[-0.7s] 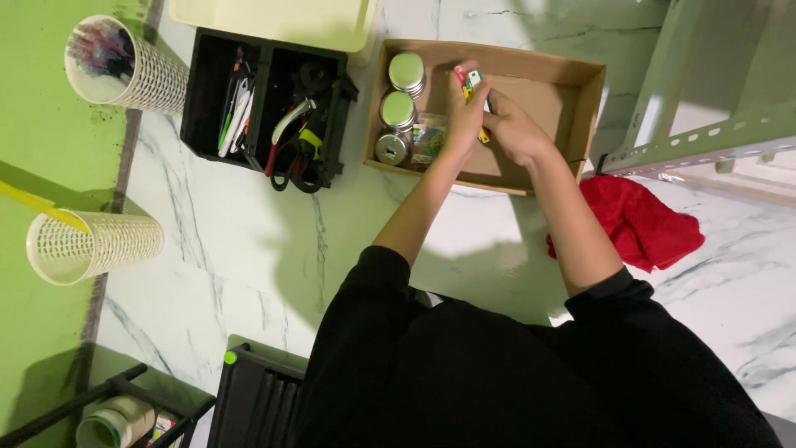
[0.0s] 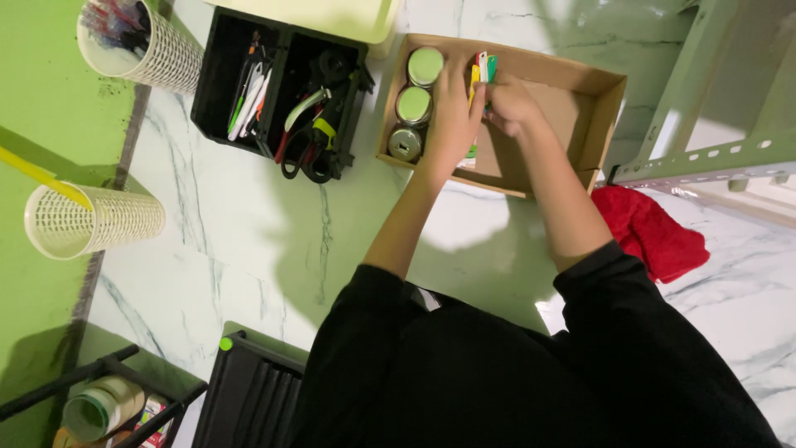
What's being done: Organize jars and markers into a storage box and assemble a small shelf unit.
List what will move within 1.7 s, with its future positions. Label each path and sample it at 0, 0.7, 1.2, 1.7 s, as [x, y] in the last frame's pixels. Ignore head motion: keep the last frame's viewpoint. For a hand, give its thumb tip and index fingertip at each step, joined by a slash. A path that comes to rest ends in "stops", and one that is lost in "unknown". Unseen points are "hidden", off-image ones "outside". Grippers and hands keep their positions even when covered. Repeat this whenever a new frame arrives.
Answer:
bunch of colorful markers: [481, 77] [479, 71] [471, 72] [462, 94]
left hand: [483, 84]/[456, 52] [478, 156]/[461, 109] [478, 163]/[461, 110] [476, 162]/[466, 113]
right hand: [475, 85]/[471, 76] [472, 72]/[484, 60] [486, 91]/[484, 63] [474, 107]/[468, 80]

